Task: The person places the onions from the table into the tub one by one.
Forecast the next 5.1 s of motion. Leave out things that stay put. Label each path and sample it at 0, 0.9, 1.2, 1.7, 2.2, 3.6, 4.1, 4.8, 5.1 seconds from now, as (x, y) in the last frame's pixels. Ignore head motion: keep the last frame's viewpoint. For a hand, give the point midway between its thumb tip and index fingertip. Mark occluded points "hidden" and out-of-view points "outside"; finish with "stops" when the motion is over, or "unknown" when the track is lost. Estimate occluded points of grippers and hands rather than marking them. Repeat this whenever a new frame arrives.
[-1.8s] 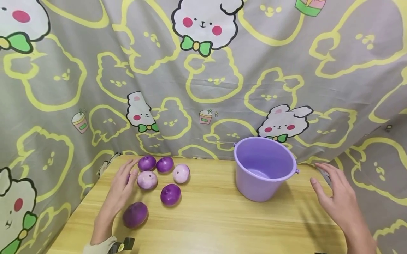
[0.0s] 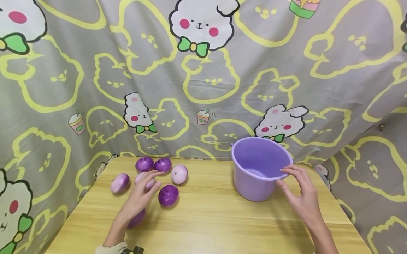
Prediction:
light purple plastic bucket: (261, 168) (261, 168) (260, 168) (254, 169) (243, 173) (224, 192) (221, 198) (220, 202) (220, 202)
left hand: (161, 179) (175, 191) (176, 195) stops
right hand: (282, 179) (274, 183) (273, 183) (269, 185) (262, 190) (247, 217) (241, 226) (248, 228) (249, 227)

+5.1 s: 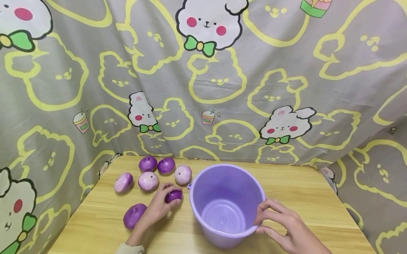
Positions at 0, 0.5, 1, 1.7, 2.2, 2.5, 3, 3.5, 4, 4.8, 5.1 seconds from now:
glossy dark purple onion: (173, 195) (173, 195) (172, 195) (168, 191) (167, 187) (167, 186) (166, 183) (166, 177) (168, 173) stops
left hand: (180, 196) (180, 196) (179, 195) (175, 190) (174, 187) (174, 186) (172, 184) (174, 177) (175, 172) stops
right hand: (257, 232) (260, 231) (259, 233) (259, 232) (261, 231) (261, 230) (263, 232) (263, 231) (262, 224) stops

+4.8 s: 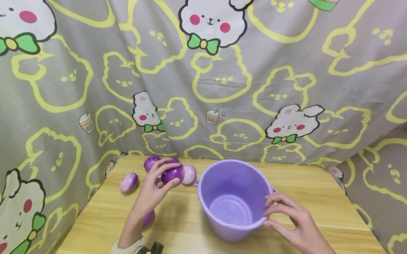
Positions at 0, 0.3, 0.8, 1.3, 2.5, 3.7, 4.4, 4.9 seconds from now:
glossy dark purple onion: (172, 174) (176, 173) (178, 175) (181, 176) (199, 172) (214, 183) (221, 190) (223, 191)
left hand: (179, 175) (180, 176) (183, 176) (185, 177) (201, 173) (216, 185) (223, 193) (225, 196)

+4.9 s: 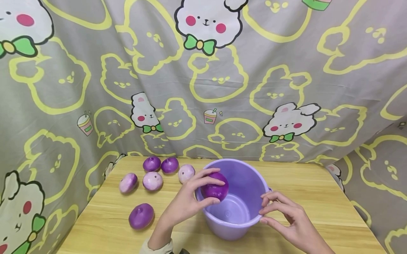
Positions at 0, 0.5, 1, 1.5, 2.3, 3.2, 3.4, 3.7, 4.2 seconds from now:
glossy dark purple onion: (215, 187) (236, 213) stops
left hand: (223, 195) (222, 199) (221, 197) (211, 190) (197, 189) (179, 191) (176, 192) (173, 194) (163, 194)

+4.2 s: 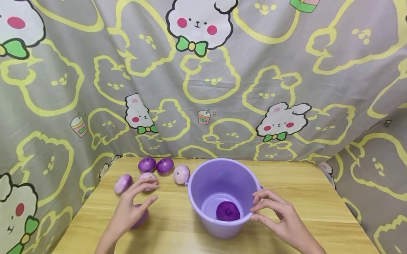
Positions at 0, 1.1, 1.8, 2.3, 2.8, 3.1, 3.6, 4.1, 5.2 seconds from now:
left hand: (156, 194) (150, 199) (147, 203) (145, 208) (143, 210) (143, 212) (145, 215) stops

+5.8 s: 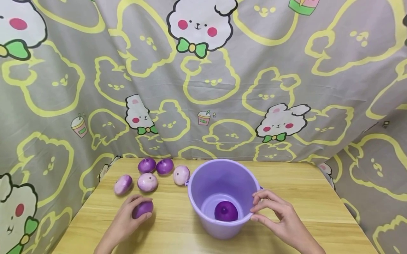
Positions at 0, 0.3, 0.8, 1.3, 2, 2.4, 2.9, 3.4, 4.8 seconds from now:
large dark purple onion: (142, 210) (142, 207) (146, 200) (151, 195) (155, 186) (157, 182) (161, 177) (166, 174) (180, 175)
left hand: (150, 209) (151, 207) (155, 200) (159, 195) (163, 187) (165, 183) (168, 178) (172, 174) (184, 177)

